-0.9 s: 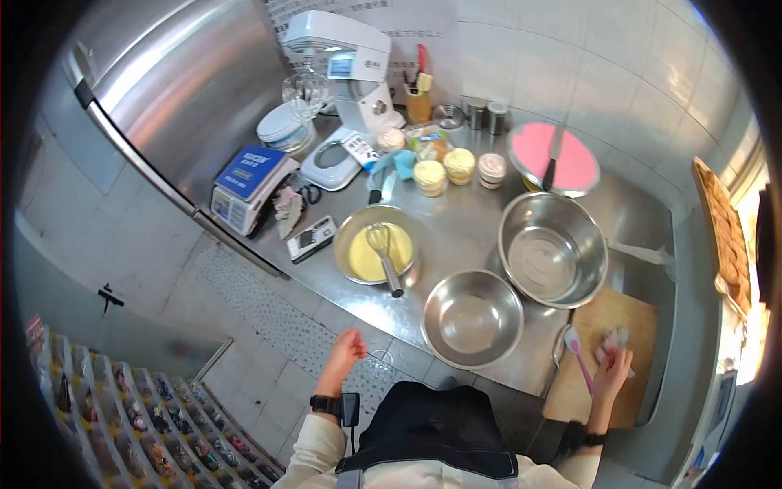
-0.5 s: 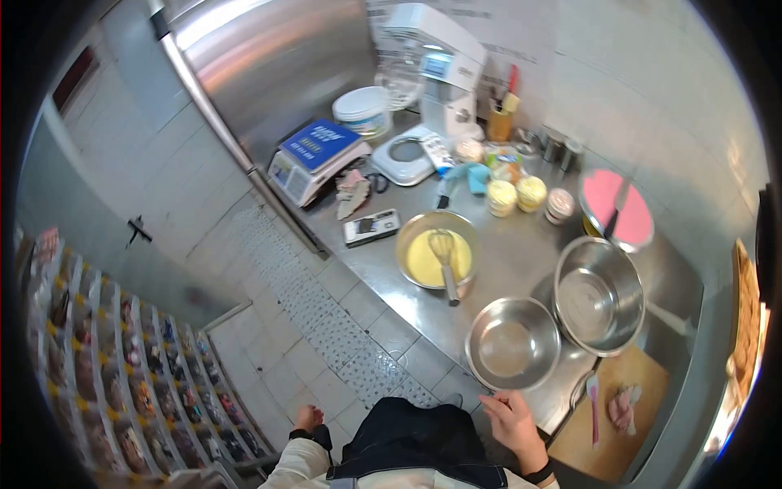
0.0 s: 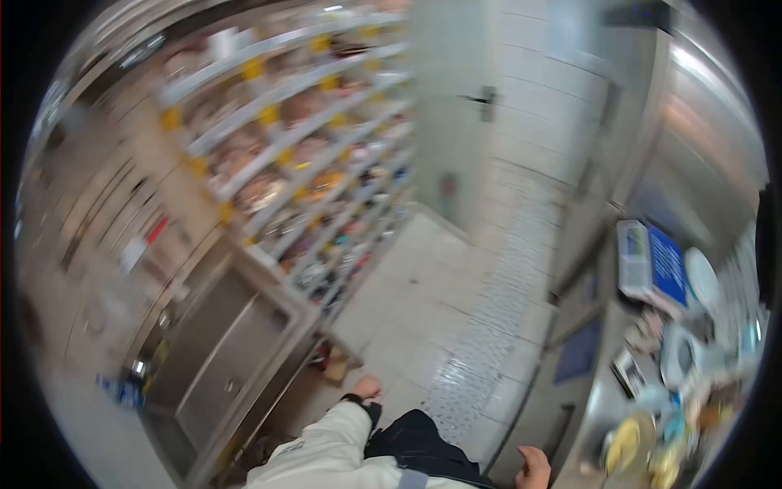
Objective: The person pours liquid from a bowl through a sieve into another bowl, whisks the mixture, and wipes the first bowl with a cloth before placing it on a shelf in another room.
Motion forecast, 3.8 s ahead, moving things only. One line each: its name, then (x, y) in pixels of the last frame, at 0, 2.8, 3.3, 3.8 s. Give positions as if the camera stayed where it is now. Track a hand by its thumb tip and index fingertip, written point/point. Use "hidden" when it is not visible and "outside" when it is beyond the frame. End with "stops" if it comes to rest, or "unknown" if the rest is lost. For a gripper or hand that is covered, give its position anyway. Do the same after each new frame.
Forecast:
long-handled metal sieve: hidden (71, 298) (125, 336) (274, 387)
left hand: (379, 387)/(378, 390) (50, 288)/(53, 289) unknown
right hand: (530, 465)/(526, 447) (315, 429)/(313, 421) unknown

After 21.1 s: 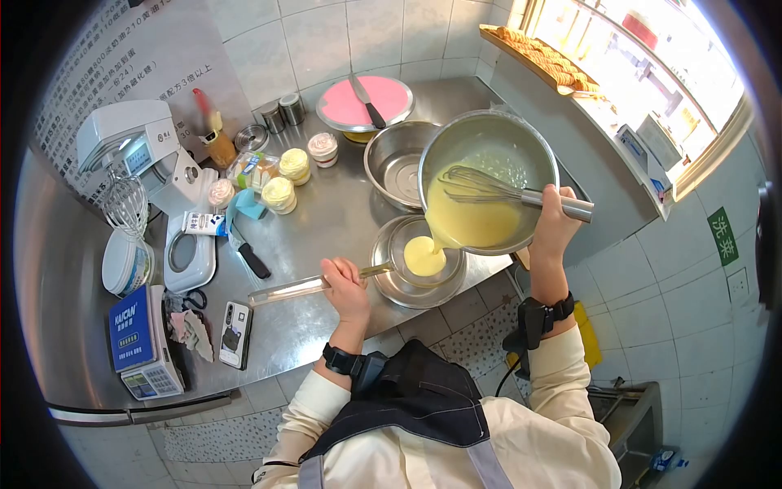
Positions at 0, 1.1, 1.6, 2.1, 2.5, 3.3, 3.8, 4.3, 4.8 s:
steel mixing bowl with yellow batter: (489, 183) (479, 168) (477, 163) (478, 161) (478, 160) (476, 154) stops
metal balloon whisk: (513, 193) (507, 180) (507, 175) stops
right hand: (550, 186)/(551, 206) (546, 171)/(547, 192) (544, 168)/(545, 188) (544, 165)/(545, 187) (547, 165)/(548, 185) (544, 161)/(546, 181) stops

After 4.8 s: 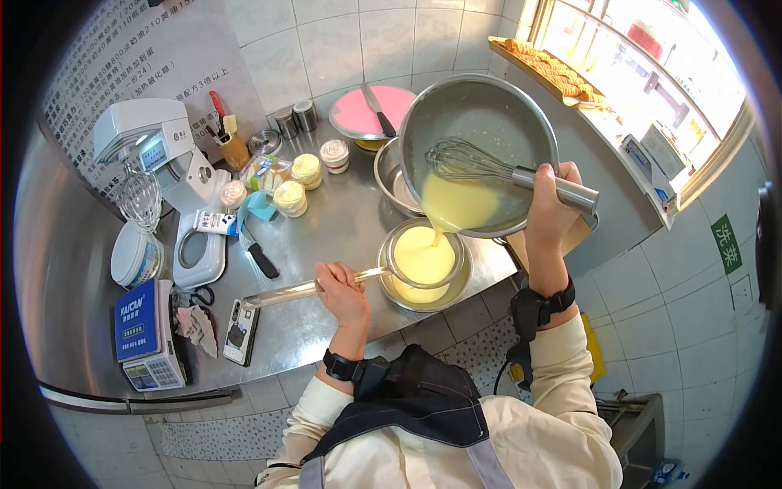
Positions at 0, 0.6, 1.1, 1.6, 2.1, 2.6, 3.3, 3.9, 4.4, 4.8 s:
steel mixing bowl with yellow batter: (478, 155) (477, 154) (474, 152) (468, 157) (455, 167) stops
metal balloon whisk: (510, 174) (510, 175) (507, 175) (502, 184) (491, 203) (487, 210) (486, 214) (488, 217) stops
right hand: (543, 164)/(548, 184) (544, 166)/(551, 186) (541, 169)/(551, 190) (537, 184)/(556, 205) (521, 210)/(544, 222) (515, 222)/(542, 232) (511, 231)/(545, 238) (515, 234)/(547, 240) (518, 237)/(546, 242) (518, 240)/(546, 243)

